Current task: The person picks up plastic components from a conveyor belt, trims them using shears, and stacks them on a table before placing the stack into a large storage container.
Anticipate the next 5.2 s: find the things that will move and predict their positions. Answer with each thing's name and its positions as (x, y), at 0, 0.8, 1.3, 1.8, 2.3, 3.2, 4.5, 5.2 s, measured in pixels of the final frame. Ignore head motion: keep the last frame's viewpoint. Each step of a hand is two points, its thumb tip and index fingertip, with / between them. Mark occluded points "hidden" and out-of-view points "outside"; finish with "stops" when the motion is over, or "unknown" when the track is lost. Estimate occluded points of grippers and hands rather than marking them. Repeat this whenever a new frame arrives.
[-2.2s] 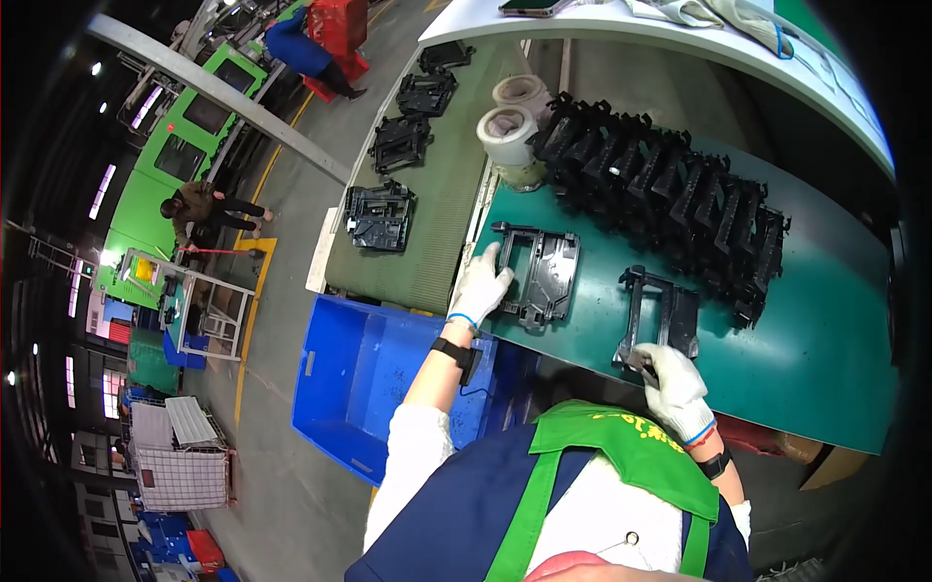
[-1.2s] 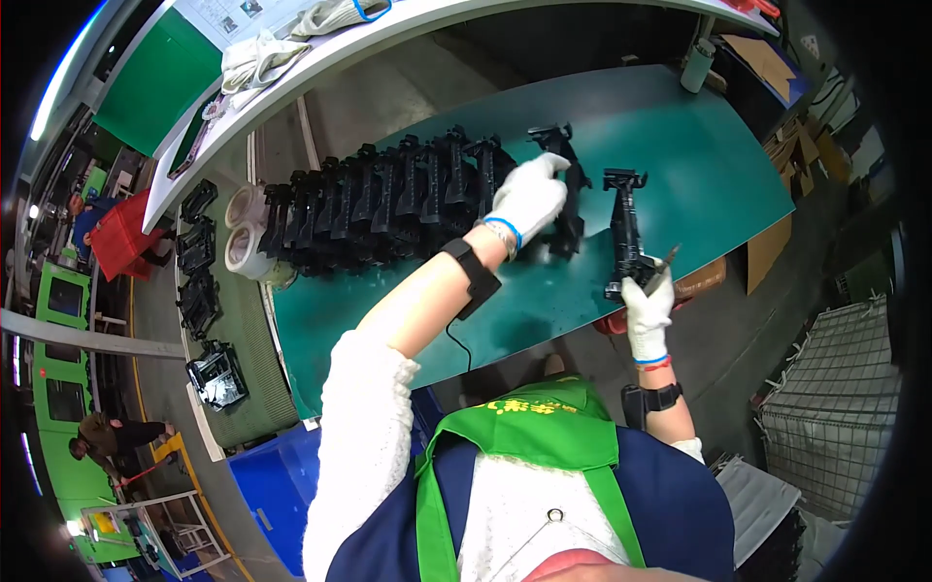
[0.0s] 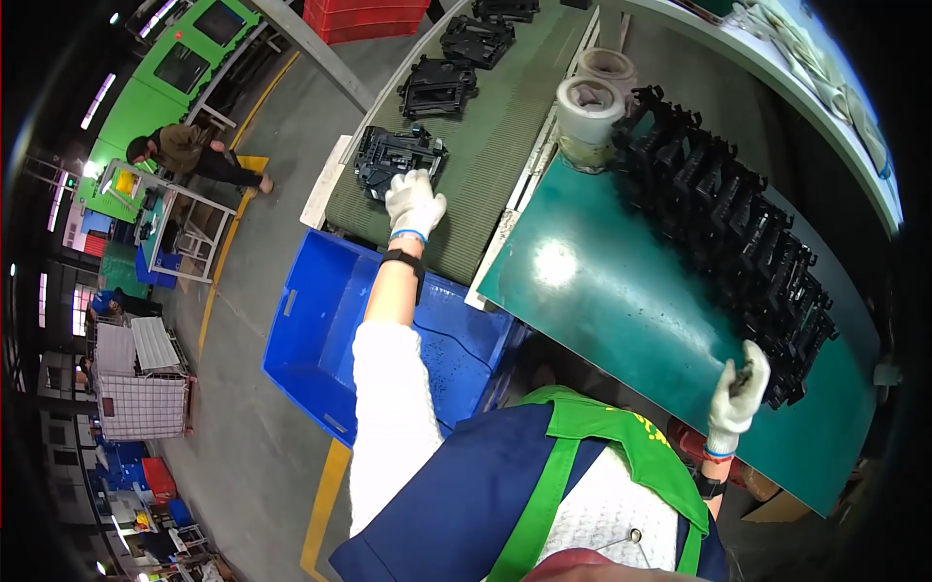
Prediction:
small metal shears: (740, 378) (664, 364) (653, 356) (653, 327) (715, 347) (725, 368) (699, 370) (729, 393)
black plastic frame: (399, 162) (380, 163) (393, 192) (545, 280) (610, 299) (575, 267) (624, 258) (624, 258)
black plastic frame: (399, 169) (378, 170) (393, 204) (545, 302) (607, 318) (691, 358) (673, 353) (688, 322)
left hand: (438, 196)/(422, 177) (411, 169)/(401, 164) (453, 202)/(428, 202) (472, 230)/(550, 212) (556, 246)/(614, 237) (621, 208)/(608, 211) (666, 328)/(676, 314) (675, 313)/(707, 295)
right hand: (732, 367)/(749, 346) (670, 364)/(670, 338) (652, 363)/(652, 337) (633, 356)/(636, 316) (686, 370)/(695, 329) (704, 373)/(708, 370) (689, 376)/(688, 370) (716, 408)/(737, 380)

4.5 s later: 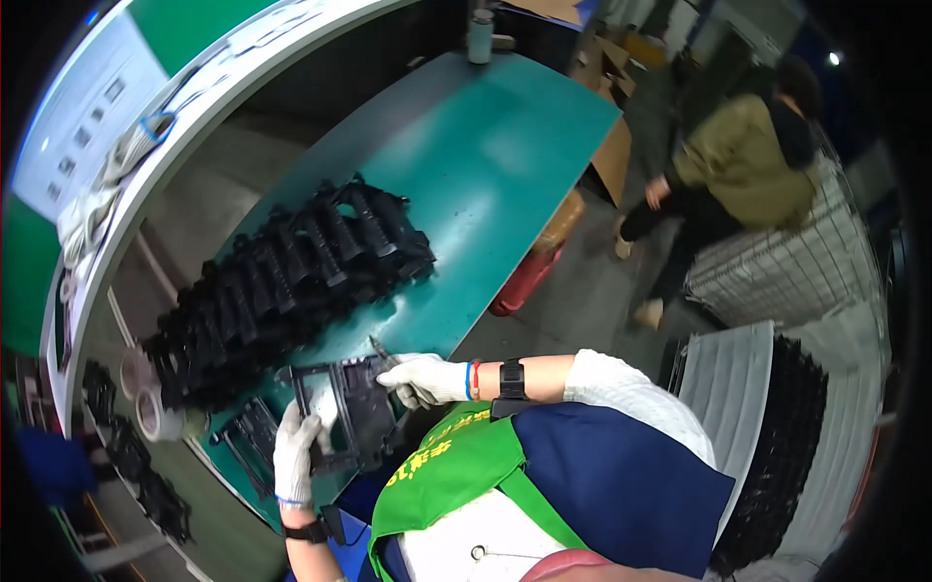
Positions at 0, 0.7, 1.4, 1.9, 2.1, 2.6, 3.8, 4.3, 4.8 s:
small metal shears: (384, 358) (394, 349) (373, 368) (375, 353) (376, 363) (408, 347) (424, 358) (419, 355) (408, 361)
black plastic frame: (344, 412) (306, 403) (318, 414) (332, 405) (331, 404) (336, 395) (346, 395) (332, 397) (340, 393)
left hand: (317, 418)/(316, 394) (302, 411)/(291, 371) (323, 425)/(303, 386) (348, 412)/(321, 380) (353, 410)/(322, 381) (365, 394)/(338, 370) (393, 392)/(366, 370) (296, 411)/(303, 391) (306, 409)/(313, 399)
right hand: (385, 375)/(384, 369) (405, 368)/(383, 334) (392, 389)/(369, 359) (388, 377)/(374, 342) (393, 384)/(379, 352) (422, 365)/(402, 337) (422, 373)/(417, 374) (416, 377)/(410, 364) (416, 379)/(399, 353)

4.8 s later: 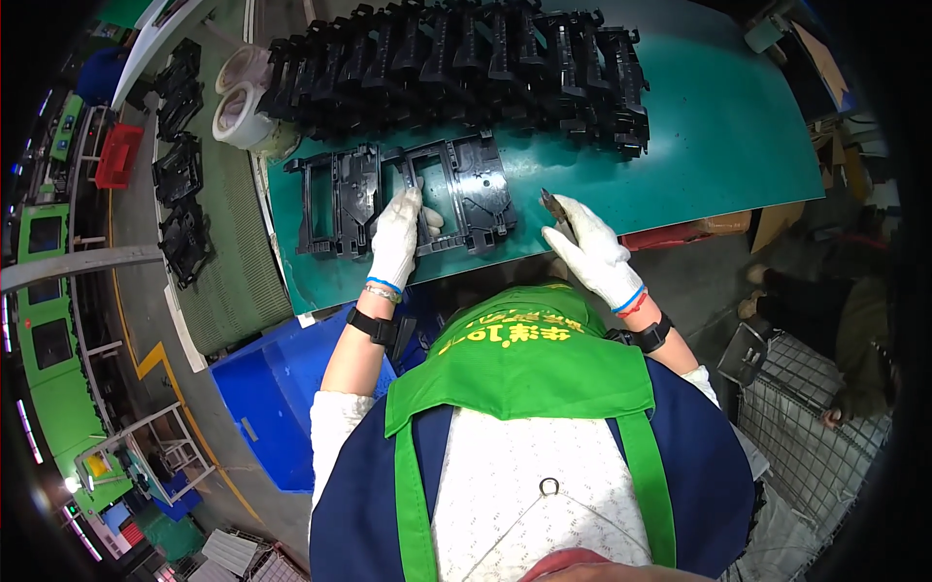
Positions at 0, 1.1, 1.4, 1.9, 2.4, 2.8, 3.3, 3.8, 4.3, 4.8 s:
small metal shears: (556, 212) (558, 206) (588, 194) (497, 245) (634, 256) (765, 254) (700, 151) (702, 158) (605, 139) (537, 181)
black plastic frame: (338, 201) (338, 201) (338, 201) (338, 201) (365, 218) (679, 166) (628, 92) stops
black plastic frame: (454, 196) (472, 181) (471, 195) (512, 199) (579, 227) (747, 201) (666, 107) stops
black plastic frame: (185, 240) (185, 240) (185, 240) (185, 240) (185, 240) (185, 240) (185, 240) (185, 240) (185, 240) (138, 336)
black plastic frame: (186, 246) (186, 246) (186, 246) (186, 246) (186, 246) (186, 246) (186, 246) (186, 246) (186, 246) (135, 349)
left hand: (414, 189)/(422, 185) (417, 197)/(434, 184) (420, 198)/(441, 199) (436, 223)/(431, 209) (343, 230)/(328, 180) (676, 171)/(684, 122) (655, 90)/(649, 84) (299, 197)/(288, 189) (215, 266)/(222, 274) (217, 260)/(225, 259)
right hand: (551, 233)/(552, 200) (561, 224)/(562, 187) (571, 226)/(574, 194) (522, 260)/(497, 233) (616, 290)/(610, 271) (734, 244)/(745, 232) (673, 159)/(684, 136) (694, 159)/(702, 134) (599, 146)/(596, 110) (536, 189)/(516, 157)

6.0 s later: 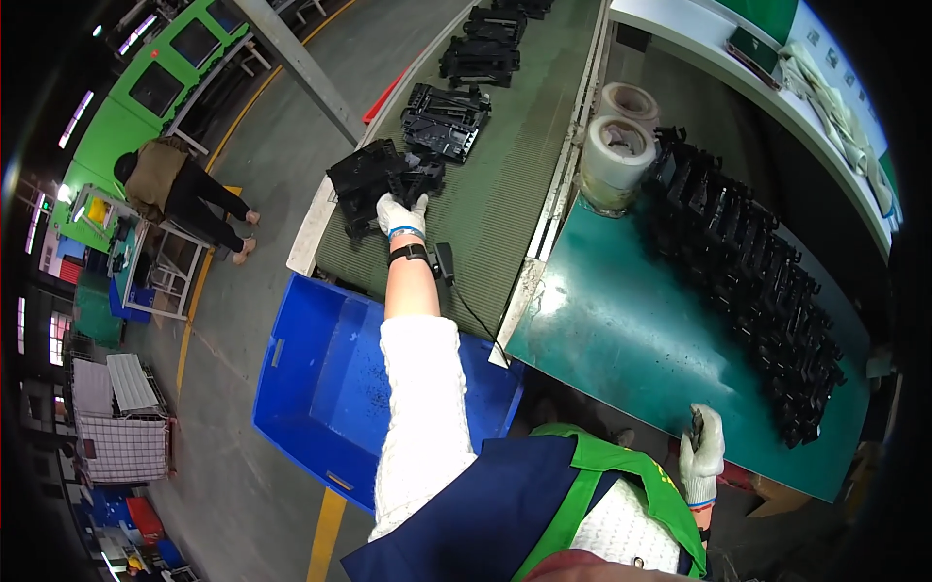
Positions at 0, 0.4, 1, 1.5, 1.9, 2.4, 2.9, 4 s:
small metal shears: (696, 428) (691, 419) (717, 416) (705, 403) (701, 399) (744, 380) (738, 357) (728, 415)
black plastic frame: (373, 180) (431, 216) (631, 306) (625, 315) stops
black plastic frame: (396, 189) (487, 235) (654, 331) (703, 386) (701, 384) (730, 387) (722, 372) (696, 380)
left hand: (382, 193)/(390, 184) (425, 246)/(436, 235) (588, 310)/(585, 291) (652, 374)/(650, 357) (652, 374)/(652, 358) (697, 374)/(700, 364) (697, 384)/(692, 367) (690, 409)/(706, 368)
right hand: (691, 433)/(697, 409) (684, 420)/(690, 400) (708, 430)/(716, 410) (706, 422)/(719, 403) (706, 413)/(717, 399) (734, 401)/(747, 387) (731, 377)/(745, 362) (723, 410)/(716, 411)

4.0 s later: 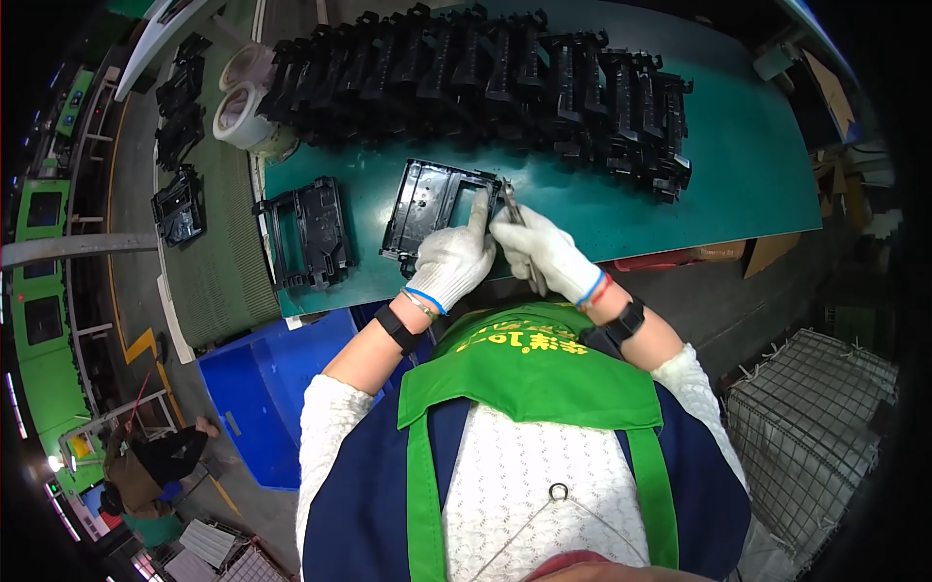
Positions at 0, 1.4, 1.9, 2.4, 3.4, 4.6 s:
small metal shears: (517, 221) (573, 183) (689, 223) (768, 263) (742, 226) (413, 260)
black plastic frame: (306, 233) (330, 246) (558, 227) (733, 173) (673, 136) (673, 136)
black plastic frame: (441, 218) (497, 194) (761, 166) (766, 218) (703, 154) (703, 154)
black plastic frame: (179, 207) (179, 207) (179, 207) (179, 207) (179, 207) (182, 232)
black plastic frame: (181, 212) (181, 212) (181, 212) (181, 212) (181, 212) (185, 239)
left hand: (486, 240)/(473, 191) (329, 256)/(325, 224) (539, 309)/(562, 231) (748, 188)/(734, 133) (544, 217)/(540, 184) (217, 225)/(209, 219)
right hand: (497, 223)/(500, 227) (558, 215)/(544, 196) (757, 226)/(766, 206) (743, 246)/(757, 240) (718, 217)/(730, 196) (408, 269)/(410, 266)

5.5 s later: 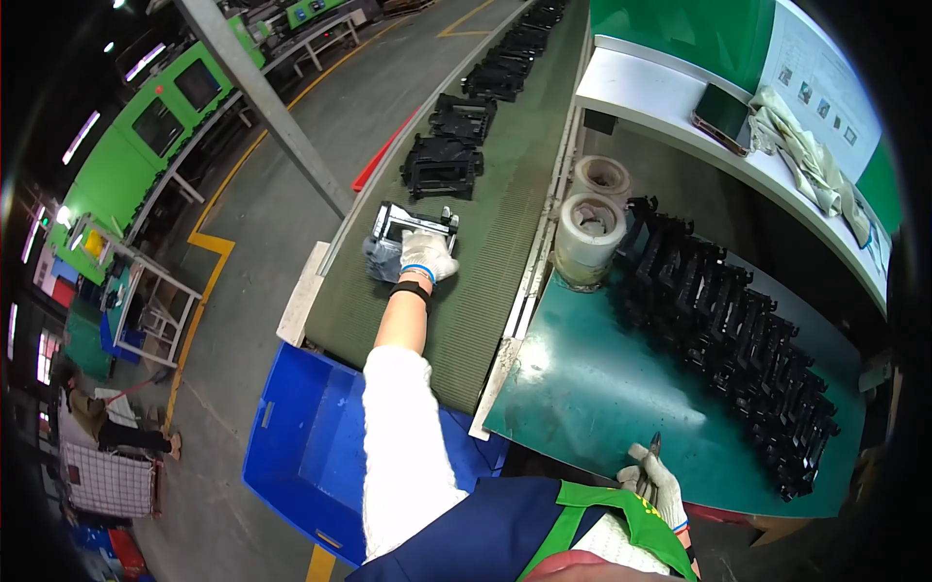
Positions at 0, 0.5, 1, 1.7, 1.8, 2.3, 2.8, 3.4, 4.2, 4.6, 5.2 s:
small metal shears: (652, 454) (658, 425) (717, 437) (722, 467) (723, 471) (726, 490) (740, 476) (740, 449) (723, 424) (724, 433) (724, 446)
black plastic frame: (411, 240) (558, 385) (679, 483) (633, 378) (623, 387) stops
black plastic frame: (408, 250) (558, 402) (675, 476) (694, 440) (692, 445) (691, 442) (665, 459) (678, 465) (648, 469) (662, 471) (673, 463)
left hand: (447, 259)/(436, 243) (580, 351)/(567, 355) (724, 419)/(677, 440) (670, 369)/(646, 354) (653, 378)/(634, 367) (672, 415)/(669, 384) (668, 427)/(695, 409) (684, 444)/(712, 437) (627, 498)/(615, 479) (637, 497)/(620, 481) (644, 477)/(638, 464)
right hand: (653, 457)/(635, 452) (642, 447)/(636, 421) (692, 454)/(699, 423) (720, 441)/(718, 439) (714, 448)/(716, 440) (721, 483)/(718, 468) (733, 491)/(739, 467) (747, 456)/(741, 442) (702, 436)/(701, 412) (705, 445)/(706, 419) (712, 454)/(718, 427)

